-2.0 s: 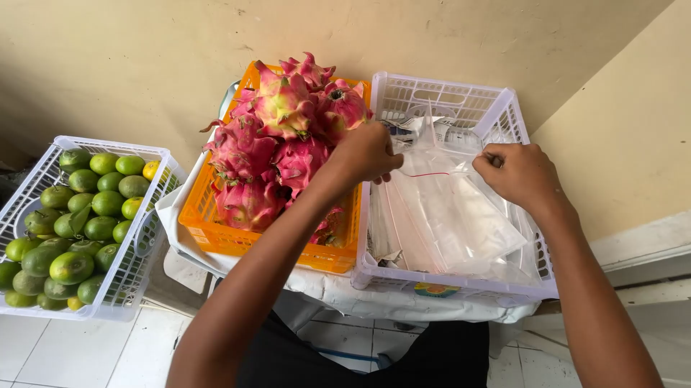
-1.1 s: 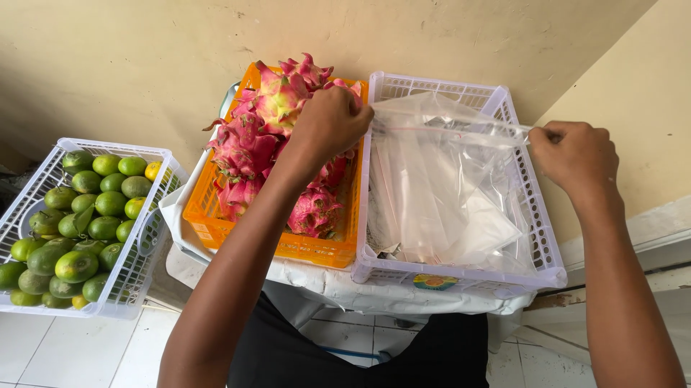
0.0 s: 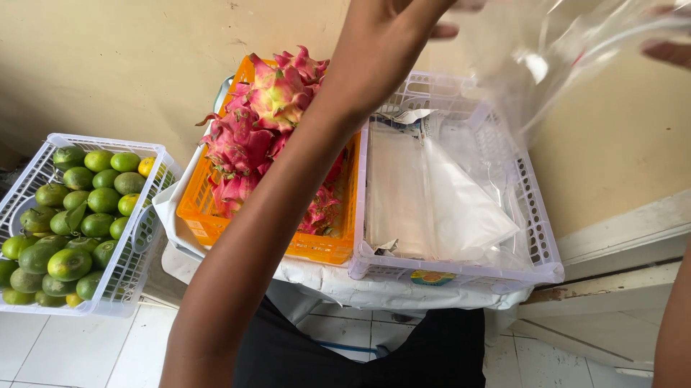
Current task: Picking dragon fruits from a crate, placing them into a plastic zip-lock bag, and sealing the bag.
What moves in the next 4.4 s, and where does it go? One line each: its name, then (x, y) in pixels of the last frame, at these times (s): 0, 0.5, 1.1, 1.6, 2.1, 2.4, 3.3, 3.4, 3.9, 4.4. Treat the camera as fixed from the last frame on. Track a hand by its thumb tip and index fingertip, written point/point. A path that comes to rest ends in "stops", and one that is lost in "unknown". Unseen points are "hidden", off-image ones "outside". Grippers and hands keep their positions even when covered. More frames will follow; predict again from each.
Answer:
clear zip-lock bag with red seal: (540, 65) (475, 122) (461, 175) (450, 151) (446, 141) (441, 183) (436, 165) (435, 169) (433, 176) (424, 180)
left hand: outside (404, 67)/(372, 23) (426, 212)/(446, 146) (419, 187)/(441, 138) (415, 182)/(406, 123) (419, 173)/(408, 159) (411, 179)/(417, 109) (408, 182)/(411, 113) (404, 181)/(416, 131) (407, 191)/(404, 133)
right hand: (670, 113)/(671, 19) (547, 98)/(549, 101) (498, 137)/(509, 128) (443, 167)/(444, 141) (446, 161)/(466, 153) (440, 179)/(445, 157) (429, 182)/(436, 110) (429, 182)/(436, 114) (426, 183)/(436, 125) (418, 189)/(424, 136)

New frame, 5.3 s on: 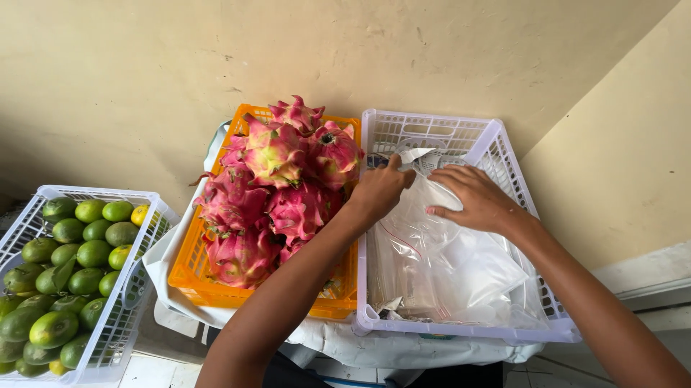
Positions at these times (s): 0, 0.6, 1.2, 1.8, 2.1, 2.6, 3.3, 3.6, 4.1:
clear zip-lock bag with red seal: (426, 226) (432, 219) (442, 228) (429, 239) (425, 239) (439, 225) (406, 243) (399, 240) (405, 250)
pink and yellow dragon fruit: (275, 153) (270, 145) (297, 138) (440, 174) (405, 150) (273, 161) stops
left hand: (395, 188)/(405, 186) (411, 202)/(404, 186) (394, 197)/(405, 187) (397, 194)/(404, 181) (396, 195)/(398, 191) (408, 188)/(408, 175) (374, 210)/(386, 204) (339, 209)/(359, 183) (356, 226)/(347, 194)
right hand: (429, 209)/(428, 179) (250, 186)/(250, 112) (271, 163)/(296, 104) (455, 168)/(442, 148) (407, 155)/(415, 121) (252, 203)/(260, 130) (311, 192)/(315, 154) (365, 193)/(366, 159) (426, 198)/(414, 187)

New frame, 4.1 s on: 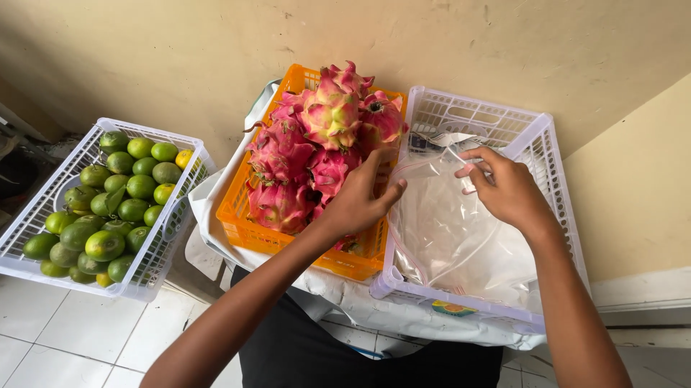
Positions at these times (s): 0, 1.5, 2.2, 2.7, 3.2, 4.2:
clear zip-lock bag with red seal: (443, 216) (463, 208) (455, 183) (452, 161) (439, 166) (435, 173)
left hand: (401, 185)/(395, 153) (404, 227)/(396, 205) (359, 369)/(355, 365) (357, 355)/(356, 355) (384, 242)/(386, 238) (404, 141)/(393, 146)
right hand: (472, 169)/(461, 158) (516, 178)/(497, 173) (486, 145)/(470, 148) (476, 123)/(467, 123) (460, 133)/(461, 123) (488, 142)/(484, 132)

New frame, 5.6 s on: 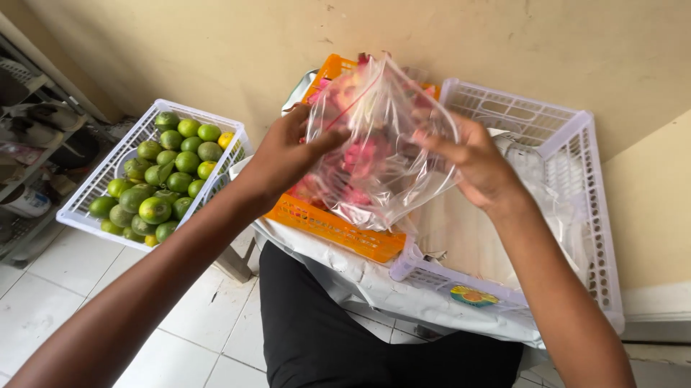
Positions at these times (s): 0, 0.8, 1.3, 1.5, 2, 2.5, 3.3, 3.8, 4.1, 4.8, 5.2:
clear zip-lock bag with red seal: (380, 145) (313, 178) (330, 189) (333, 192) (367, 198) (393, 186) (384, 194) (422, 179) (459, 185) (469, 181) (450, 176)
left hand: (354, 130)/(341, 120) (275, 166)/(284, 166) (291, 200)/(271, 187) (295, 182)/(282, 182) (311, 183)/(301, 166) (336, 170)/(333, 142) (315, 166)/(342, 140) (362, 182)/(376, 167) (383, 202)/(391, 193) (365, 219)/(363, 204) (370, 194)/(372, 153)
right hand: (418, 130)/(414, 115) (340, 183)/(349, 156) (372, 185)/(354, 171) (361, 180)/(355, 161) (421, 171)/(396, 160) (455, 135)/(403, 151) (416, 182)/(405, 149) (449, 183)/(438, 164) (493, 175)/(476, 175) (515, 162)/(508, 158) (468, 172)/(496, 125)

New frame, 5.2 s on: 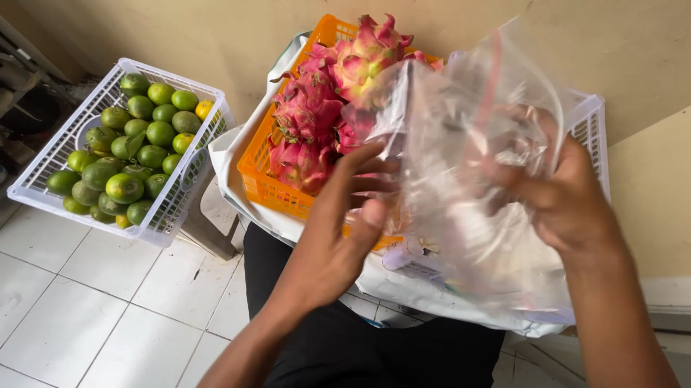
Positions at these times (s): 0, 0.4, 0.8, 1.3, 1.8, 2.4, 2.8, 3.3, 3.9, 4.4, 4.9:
clear zip-lock bag with red seal: (464, 172) (414, 165) (398, 162) (391, 167) (383, 174) (374, 182) (359, 187) (359, 190) (374, 183) (375, 184) (361, 192)
pink and yellow dragon fruit: (364, 69) (364, 69) (364, 69) (364, 69) (364, 69) (364, 69) (364, 69) (364, 69) (358, 62) (397, 24) (371, 166)
left hand: (385, 206)/(382, 147) (386, 191)/(366, 137) (363, 183)/(345, 137) (365, 183)/(337, 143) (344, 196)/(327, 155) (318, 130)/(326, 135) (323, 148)/(334, 133) (351, 198)/(345, 137) (341, 175)/(339, 132) (329, 171)/(336, 132) (333, 196)/(331, 125)
right hand: (489, 171)/(521, 115) (438, 171)/(457, 135) (391, 189)/(405, 161) (415, 178)/(422, 156) (416, 180)/(428, 154) (414, 167)/(421, 149) (371, 204)/(369, 140) (369, 215)/(373, 148) (327, 91)/(354, 17) (402, 30)/outside (368, 196)/(394, 130)

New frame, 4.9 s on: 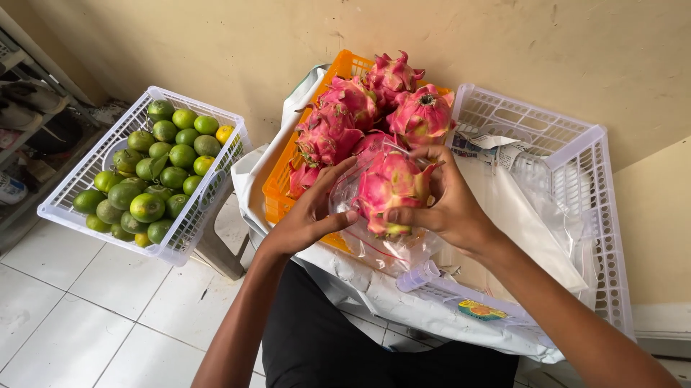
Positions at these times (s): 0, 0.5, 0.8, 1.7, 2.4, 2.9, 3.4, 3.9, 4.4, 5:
clear zip-lock bag with red seal: (383, 216) (381, 205) (382, 205) (403, 205) (415, 199) (412, 200) (412, 200) (409, 194) (405, 214) (407, 209)
pink and yellow dragon fruit: (392, 192) (386, 196) (385, 202) (405, 202) (408, 207) (398, 204) (397, 204) (393, 199) (396, 208) (404, 202)
pink dragon fruit: (422, 115) (422, 115) (422, 115) (422, 115) (422, 115) (422, 115) (419, 108) (499, 76) (424, 152) (436, 140)
left hand: (358, 219)/(354, 153) (356, 224)/(350, 152) (350, 221)/(343, 152) (383, 247)/(386, 188) (407, 234)/(383, 180) (381, 235)/(361, 176) (379, 233)/(361, 173) (370, 228)/(366, 170) (375, 234)/(365, 160) (367, 208)/(377, 152)
right hand: (390, 220)/(413, 159) (382, 231)/(381, 169) (378, 236)/(385, 181) (400, 241)/(408, 183) (406, 226)/(422, 192) (452, 116)/(449, 82) (410, 134)/(433, 85) (550, 80)/(552, 49) (467, 129)/(442, 128) (461, 137)/(476, 97)

